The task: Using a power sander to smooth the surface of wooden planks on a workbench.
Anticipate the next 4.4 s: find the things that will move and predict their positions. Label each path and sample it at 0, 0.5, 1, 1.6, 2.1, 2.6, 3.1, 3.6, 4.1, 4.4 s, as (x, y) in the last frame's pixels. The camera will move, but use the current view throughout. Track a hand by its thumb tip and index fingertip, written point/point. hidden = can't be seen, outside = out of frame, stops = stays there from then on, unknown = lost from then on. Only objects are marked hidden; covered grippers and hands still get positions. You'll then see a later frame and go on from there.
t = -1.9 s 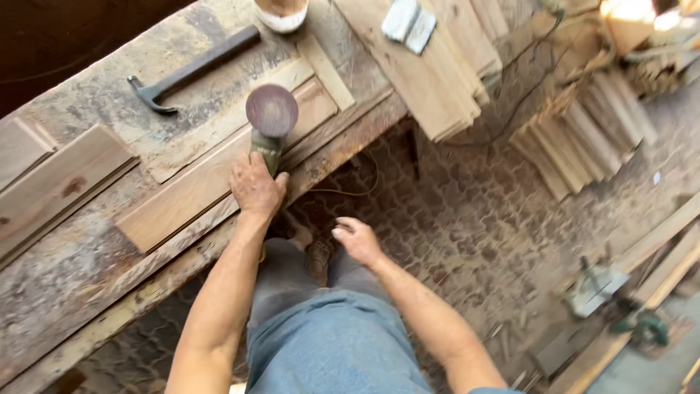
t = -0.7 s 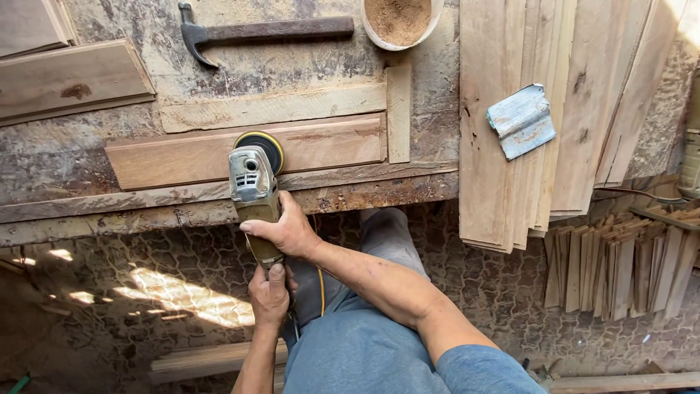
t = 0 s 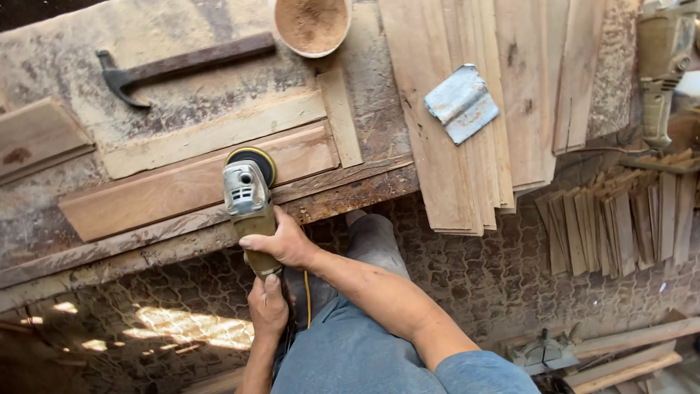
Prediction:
olive power sander with yellow disc: (254, 222) (285, 213) (303, 194) (116, 254) (148, 243) (274, 198) (151, 239) (158, 247) (285, 206) (194, 232)
left hand: (272, 276)/(283, 274) (297, 264)/(298, 264) (305, 252)/(297, 252) (153, 295)/(173, 302) (171, 288)/(191, 306) (278, 251)/(279, 254) (181, 285)/(196, 286) (192, 294)/(203, 300) (280, 260)/(279, 262) (210, 283)/(216, 280)
right hand: (247, 244)/(253, 220) (258, 231)/(273, 202) (282, 209)/(287, 198) (66, 290)/(93, 259) (115, 266)/(137, 237) (254, 211)/(265, 193) (106, 269)/(130, 241) (113, 281)/(131, 251) (269, 219)/(269, 208) (175, 253)/(183, 235)

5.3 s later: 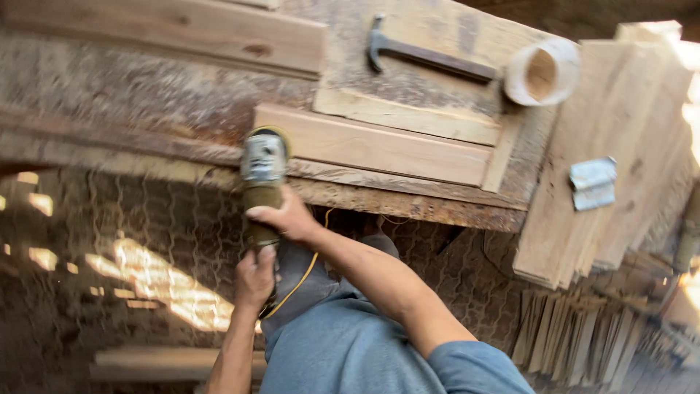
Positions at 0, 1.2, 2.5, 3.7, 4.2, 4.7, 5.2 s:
olive power sander with yellow disc: (262, 199) (373, 214) (371, 199) (247, 201) (213, 244) (233, 281) (259, 285)
reddish grooved wooden plank: (372, 148) (372, 148) (372, 148) (372, 148) (381, 142) (349, 120) (398, 66)
left hand: (268, 247)/(273, 261) (359, 259)/(341, 256) (356, 248)/(349, 255) (259, 250)/(262, 252) (223, 256)/(205, 226) (245, 298)/(185, 260) (293, 290)/(259, 276)
right hand: (248, 215)/(257, 195) (360, 222)/(363, 208) (371, 216)/(367, 192) (239, 226)/(247, 201) (313, 130)/(309, 127) (302, 106)/(323, 109) outside

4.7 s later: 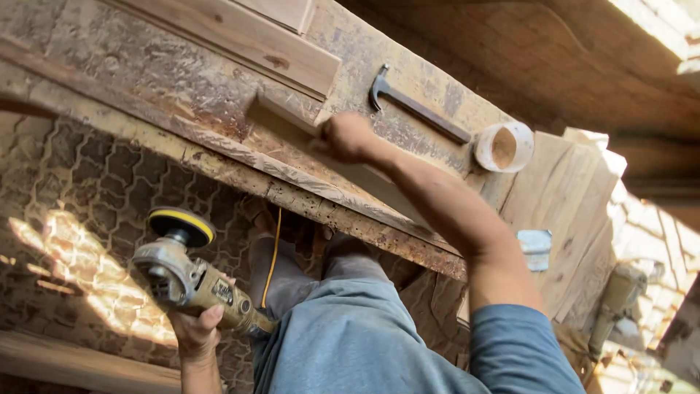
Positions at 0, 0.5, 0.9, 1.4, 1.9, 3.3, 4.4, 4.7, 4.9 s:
olive power sander with yellow disc: (208, 287) (224, 299) (204, 303) (241, 289) (245, 296) (257, 289) stops
reddish grooved wooden plank: (350, 164) (385, 136) (345, 152) (345, 152) (334, 155) stops
left hand: (218, 305)/(161, 257) (260, 308)/(226, 291) (226, 299)/(196, 284) (261, 286)/(230, 285) (268, 302)/(243, 292) (280, 296)/(257, 286) stops
right hand: (310, 145)/(325, 152) (420, 84)/(438, 93) (275, 350)/(268, 292) (286, 337)/(292, 314) (315, 203)/(326, 157) (313, 198)/(321, 148) stops

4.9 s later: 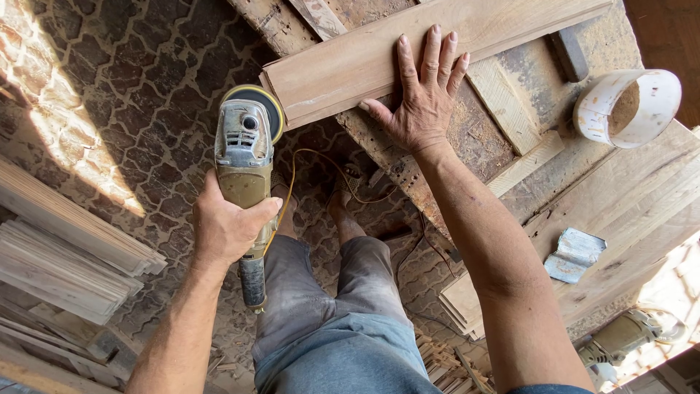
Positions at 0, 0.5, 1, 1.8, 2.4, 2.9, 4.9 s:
olive power sander with yellow disc: (244, 184) (239, 189) (242, 192) (251, 205) (199, 190) (120, 220) hidden
reddish grooved wooden plank: (437, 47) (431, 45) (430, 48) (437, 43) (446, 21) (464, 13) hidden
left hand: (271, 203)/(247, 182) (272, 206)/(247, 184) (270, 209)/(245, 189) (276, 220)/(250, 196) (242, 198)/(201, 171) (135, 249)/(100, 188) unknown
right hand: (356, 102)/(399, 37) (355, 102)/(398, 37) (354, 101)/(397, 37) (353, 101)/(395, 36) (351, 91)/(398, 18) (448, 67)/outside outside

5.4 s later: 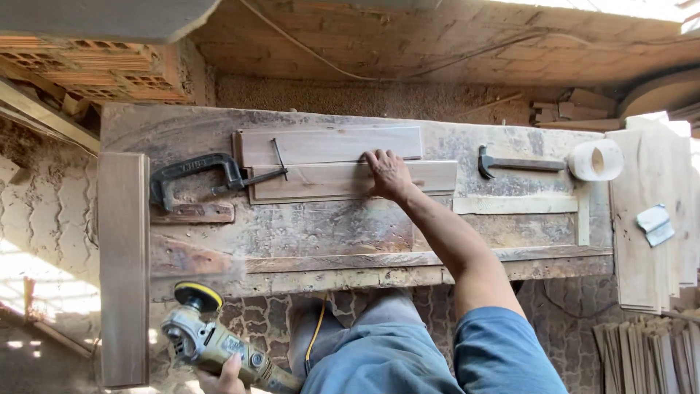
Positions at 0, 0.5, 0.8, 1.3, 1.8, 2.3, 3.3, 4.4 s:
olive power sander with yellow disc: (224, 347) (317, 364) (385, 354) (431, 318) (435, 271) (474, 273) (536, 275) (460, 277)
grooved wooden plank with dark knot: (352, 182) (380, 220) (478, 237) (510, 238) (503, 237) stops
left hand: (237, 363)/(206, 343) (338, 374)/(298, 353) (399, 369)/(359, 346) (446, 336)/(421, 302) (437, 301)/(423, 295) (477, 295)/(452, 294) (553, 289)/(513, 290) (484, 284)/(452, 289)
right hand: (368, 192)/(363, 153) (387, 219)/(379, 212) (474, 218)/(474, 219) (487, 248)/(483, 239) (442, 287)/(432, 281) (493, 280)/(477, 274) (538, 281)/(527, 275) (456, 281)/(444, 273)

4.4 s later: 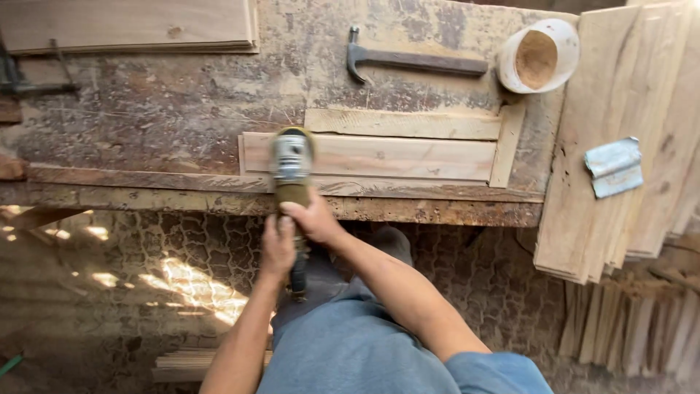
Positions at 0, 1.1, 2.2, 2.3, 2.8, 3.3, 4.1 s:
olive power sander with yellow disc: (292, 197) (384, 194) (435, 211) (418, 210) (453, 204) (313, 198) (451, 202)
left hand: (294, 211)/(287, 209) (386, 212)/(358, 207) (427, 230)/(411, 220) (416, 232)/(398, 222) (452, 221)/(426, 210) (316, 220)/(299, 214) (449, 223)/(425, 212)
right hand: (279, 201)/(288, 190) (373, 202)/(376, 193) (428, 213)/(426, 205) (410, 214)/(410, 205) (442, 205)/(439, 199) (305, 211)/(315, 200) (440, 210)/(436, 196)

